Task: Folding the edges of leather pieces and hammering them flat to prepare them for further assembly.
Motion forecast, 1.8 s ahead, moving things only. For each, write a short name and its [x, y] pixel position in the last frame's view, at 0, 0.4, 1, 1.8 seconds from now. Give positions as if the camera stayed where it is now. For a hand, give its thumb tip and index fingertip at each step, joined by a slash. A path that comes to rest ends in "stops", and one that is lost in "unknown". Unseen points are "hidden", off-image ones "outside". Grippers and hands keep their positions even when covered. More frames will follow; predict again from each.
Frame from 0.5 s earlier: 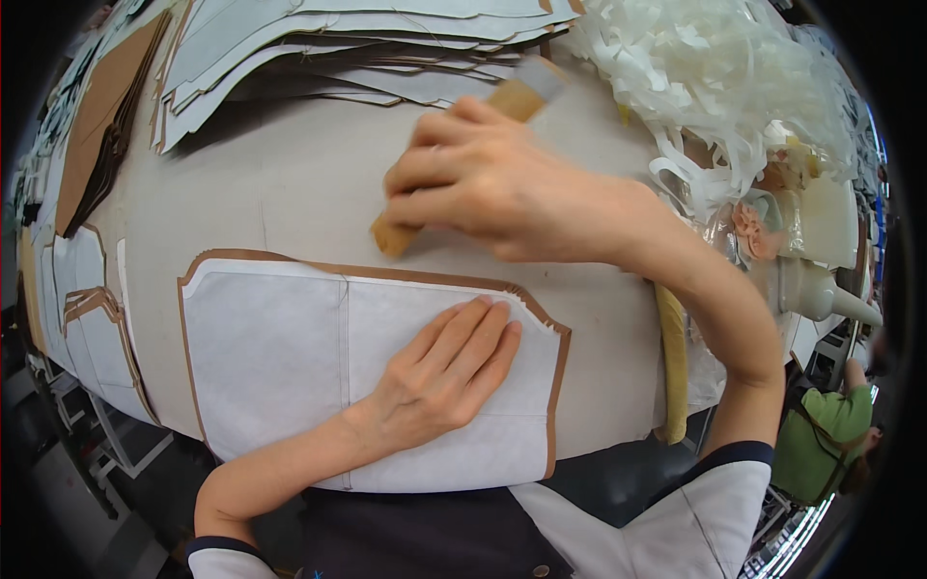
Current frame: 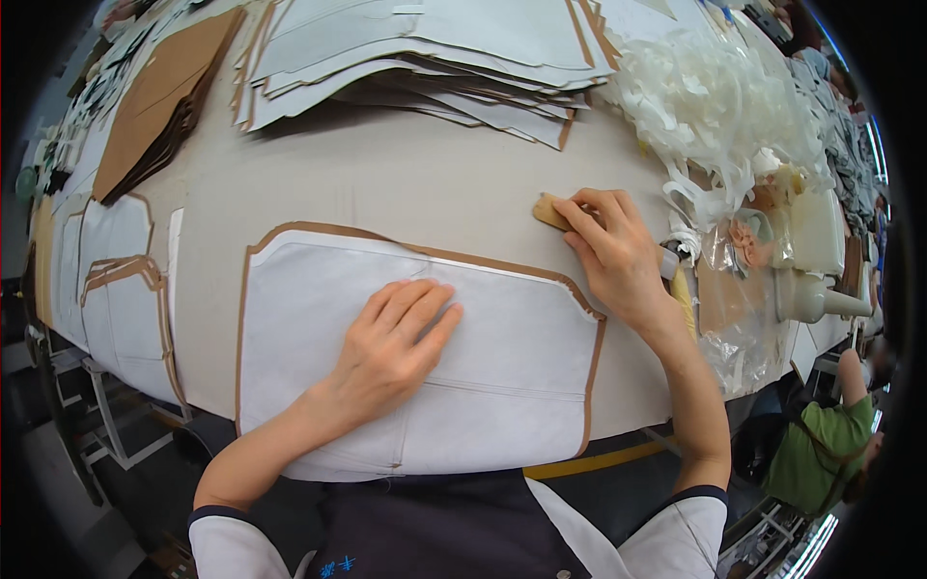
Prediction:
white-lined leather piece with brown edges: [413, 359] [383, 360] [365, 352] [332, 360]
left hand: [426, 336]/[453, 311] [314, 261]/[313, 216] [316, 243]/[325, 223] [279, 298]/[269, 269]
right hand: [572, 242]/[560, 208] [427, 254]/[418, 222] [358, 239]/[349, 229] [298, 241]/[291, 248]

